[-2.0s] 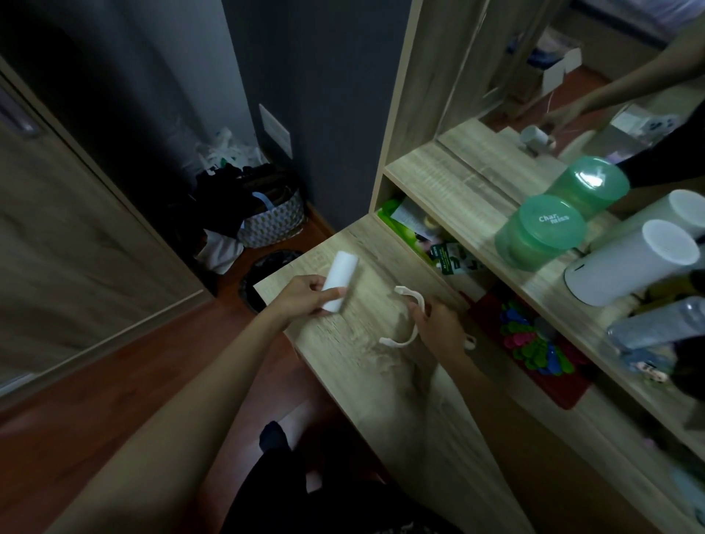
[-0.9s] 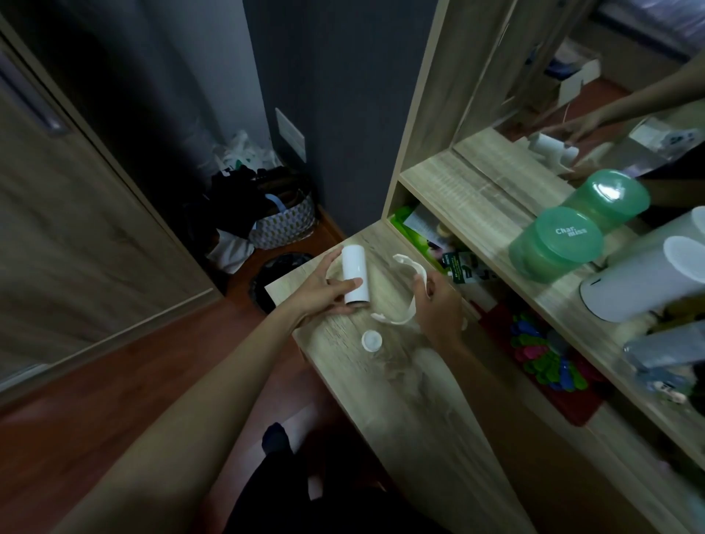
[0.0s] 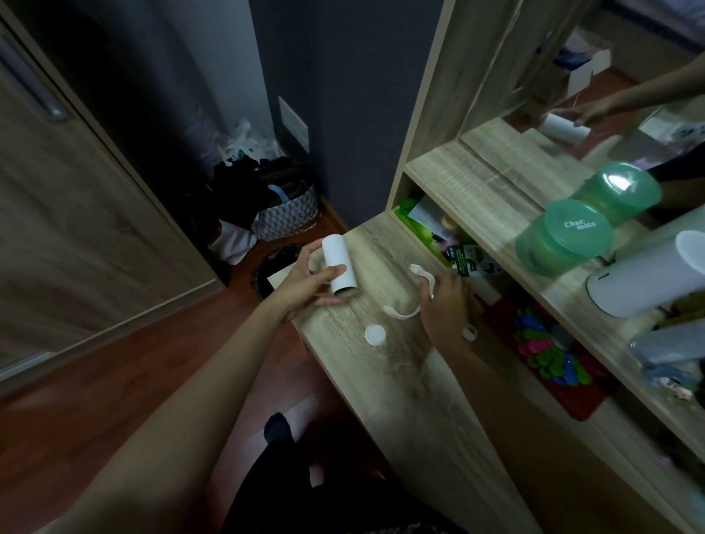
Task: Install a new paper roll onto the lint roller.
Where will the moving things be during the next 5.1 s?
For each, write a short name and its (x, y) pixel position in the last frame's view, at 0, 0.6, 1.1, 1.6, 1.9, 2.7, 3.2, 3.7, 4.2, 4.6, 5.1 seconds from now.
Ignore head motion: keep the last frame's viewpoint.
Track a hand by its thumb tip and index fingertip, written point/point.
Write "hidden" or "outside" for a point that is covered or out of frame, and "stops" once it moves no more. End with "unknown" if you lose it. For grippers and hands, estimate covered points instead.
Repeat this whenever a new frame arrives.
white lint paper roll: (339, 264) (330, 263) (329, 265) (329, 263) (335, 264) (343, 258) (345, 259) (350, 259) (358, 261) (348, 257) (348, 255)
white lint roller handle: (428, 296) (442, 313) stops
small white round end cap: (376, 335) (374, 332) (377, 350) (390, 294) (396, 291) (405, 282) (402, 282) (384, 274) (378, 275) (373, 276) (365, 277)
left hand: (346, 271)/(329, 244) (337, 270)/(320, 246) (337, 271)/(318, 249) (337, 266)/(311, 251) (340, 255)/(315, 252) (344, 245)/(329, 252) (346, 250)/(319, 252) (350, 252)/(321, 247) (360, 257)/(330, 251) (348, 249)/(320, 250) (349, 244)/(332, 240)
right hand: (425, 280)/(432, 284) (369, 339)/(376, 322) (370, 333)/(376, 332) (392, 282)/(384, 286) (392, 281)/(393, 278) (405, 270)/(385, 265) (413, 269)/(387, 265) (390, 256)/(398, 260) (406, 255)/(377, 253) (380, 261)/(372, 264) (368, 276)/(376, 272)

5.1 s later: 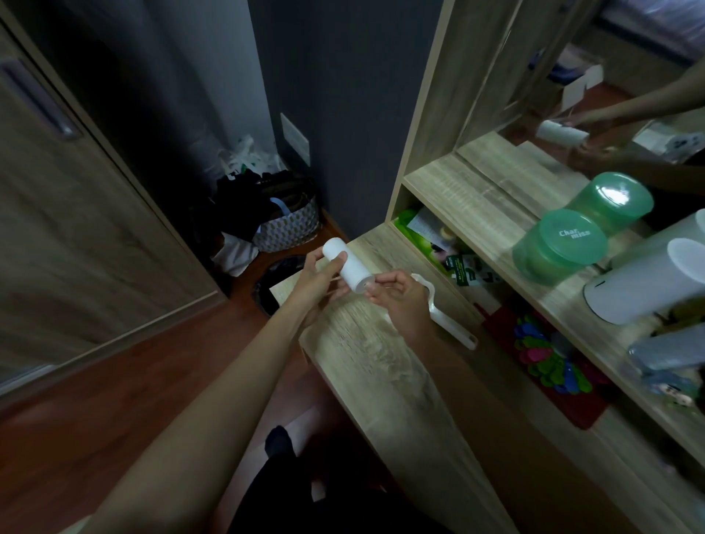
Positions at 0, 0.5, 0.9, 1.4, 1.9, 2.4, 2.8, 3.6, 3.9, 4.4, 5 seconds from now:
white lint paper roll: (348, 265) (350, 264) (352, 267) (343, 264) (344, 268) (353, 274) (360, 277) (366, 288) (369, 284) (361, 279) (360, 279)
white lint roller handle: (436, 315) (436, 315) (436, 315) (427, 301) (409, 285) (399, 283) (399, 283) (396, 288) (394, 283) (384, 279) (384, 277)
left hand: (349, 255)/(332, 251) (358, 270)/(341, 247) (359, 279)/(344, 251) (355, 270)/(332, 251) (353, 275)/(332, 253) (361, 286)/(348, 260) (366, 287)/(354, 259) (380, 296)/(360, 264) (380, 292)/(362, 260) (369, 291)/(364, 259) (368, 291)/(364, 258)
right hand: (369, 286)/(376, 282) (372, 290)/(379, 289) (379, 293)/(381, 292) (425, 282)/(431, 286) (411, 268)/(406, 278) (399, 259)/(398, 259) (397, 256)/(395, 252) (397, 266)/(397, 274) (397, 262)/(398, 271) (391, 261)/(380, 277) (392, 258)/(381, 277)

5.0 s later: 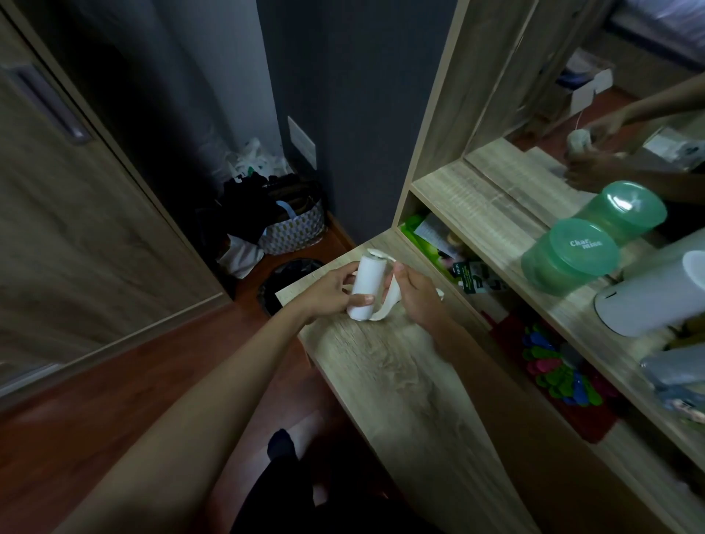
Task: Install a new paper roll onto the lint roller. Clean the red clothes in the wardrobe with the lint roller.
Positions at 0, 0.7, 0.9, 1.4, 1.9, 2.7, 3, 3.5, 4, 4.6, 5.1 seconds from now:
white lint paper roll: (367, 286) (368, 283) (355, 261) (370, 255) (373, 251) (313, 218) (191, 162) (56, 80) (77, 53) outside outside
white lint roller handle: (394, 291) (396, 288) (384, 282) (386, 287) (384, 287) (327, 256) (212, 199) (78, 118) (95, 88) (8, 92) outside
wooden sliding wardrobe door: (84, 244) (84, 244) (84, 244) (84, 244) (84, 244) (84, 244) (84, 244) (84, 244) outside outside outside
left hand: (374, 298)/(371, 264) (376, 295)/(375, 262) (357, 270)/(358, 251) (364, 266)/(360, 244) (357, 244)/(353, 227) (213, 230)/(228, 222) (80, 200)/(89, 188) (1, 109)/outside (47, 102)/outside outside outside
right hand: (399, 265)/(387, 284) (398, 260)/(388, 282) (393, 257)/(383, 297) (389, 280)/(381, 312) (387, 280)/(382, 315) (332, 251)/(319, 282) (213, 194)/(205, 228) (84, 117)/(68, 147) (99, 89)/(82, 112) (4, 90)/(1, 120) outside

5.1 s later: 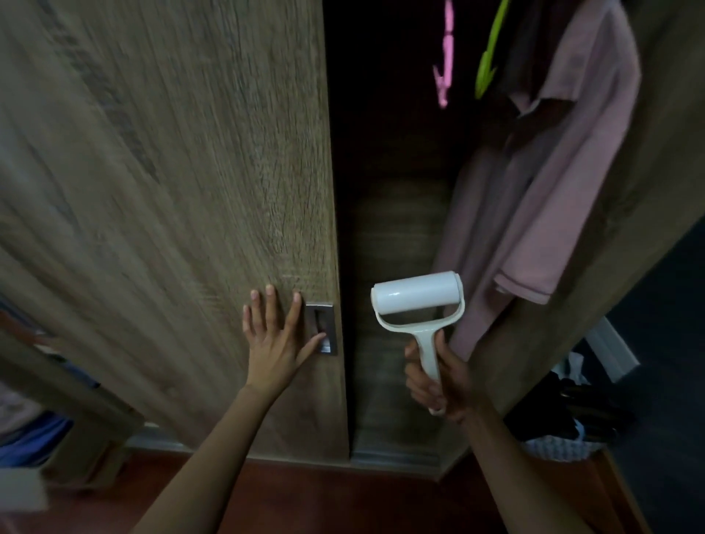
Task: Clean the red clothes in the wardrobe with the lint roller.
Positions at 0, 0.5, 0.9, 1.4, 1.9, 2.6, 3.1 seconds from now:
white lint paper roll: (416, 293) (325, 283) (283, 267) (275, 261) (306, 239) (191, 166) (24, 151)
white lint roller handle: (424, 336) (331, 325) (293, 305) (287, 300) (315, 279) (221, 220) (79, 211)
wooden sliding wardrobe door: (193, 220) (53, 218) outside outside outside stops
red polo shirt: hidden (195, 171) (195, 171) (195, 171) (195, 171) (133, 150) (67, 163)
left hand: (322, 330)/(293, 288) (228, 328)/(189, 283) (212, 323)/(138, 277) (194, 320)/(119, 277) (219, 262)/(202, 225) (18, 245)/(18, 167) outside
right hand: (419, 332)/(388, 354) (328, 322)/(295, 343) (294, 299)/(260, 327) (284, 294)/(268, 326) (307, 274)/(292, 305) (212, 217)/(200, 256) (70, 198)/(44, 244)

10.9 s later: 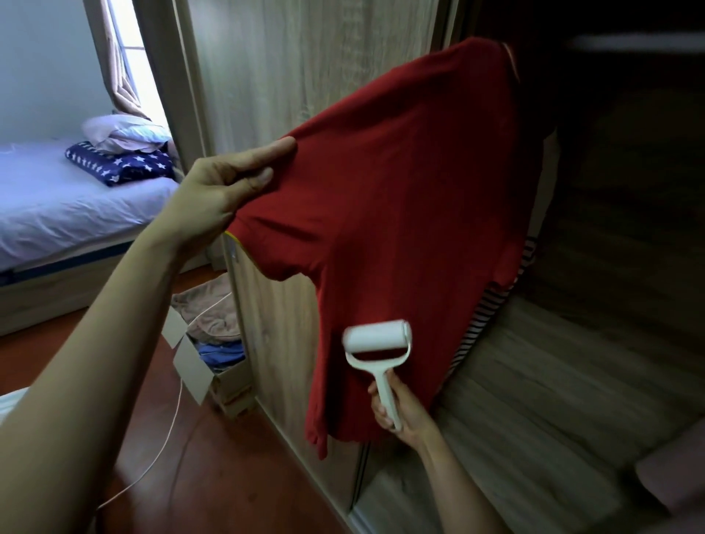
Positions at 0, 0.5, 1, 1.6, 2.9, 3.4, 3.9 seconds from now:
white lint paper roll: (377, 336) (350, 165) (336, 212) (375, 213) hidden hidden hidden
white lint roller handle: (379, 372) (362, 217) (350, 260) (379, 261) hidden hidden hidden
red polo shirt: hidden (420, 226) (409, 233) (407, 243) hidden hidden hidden
right hand: (388, 369)/(372, 390) (378, 210)/(348, 250) (365, 244)/(337, 284) (398, 256)/(363, 288) unknown

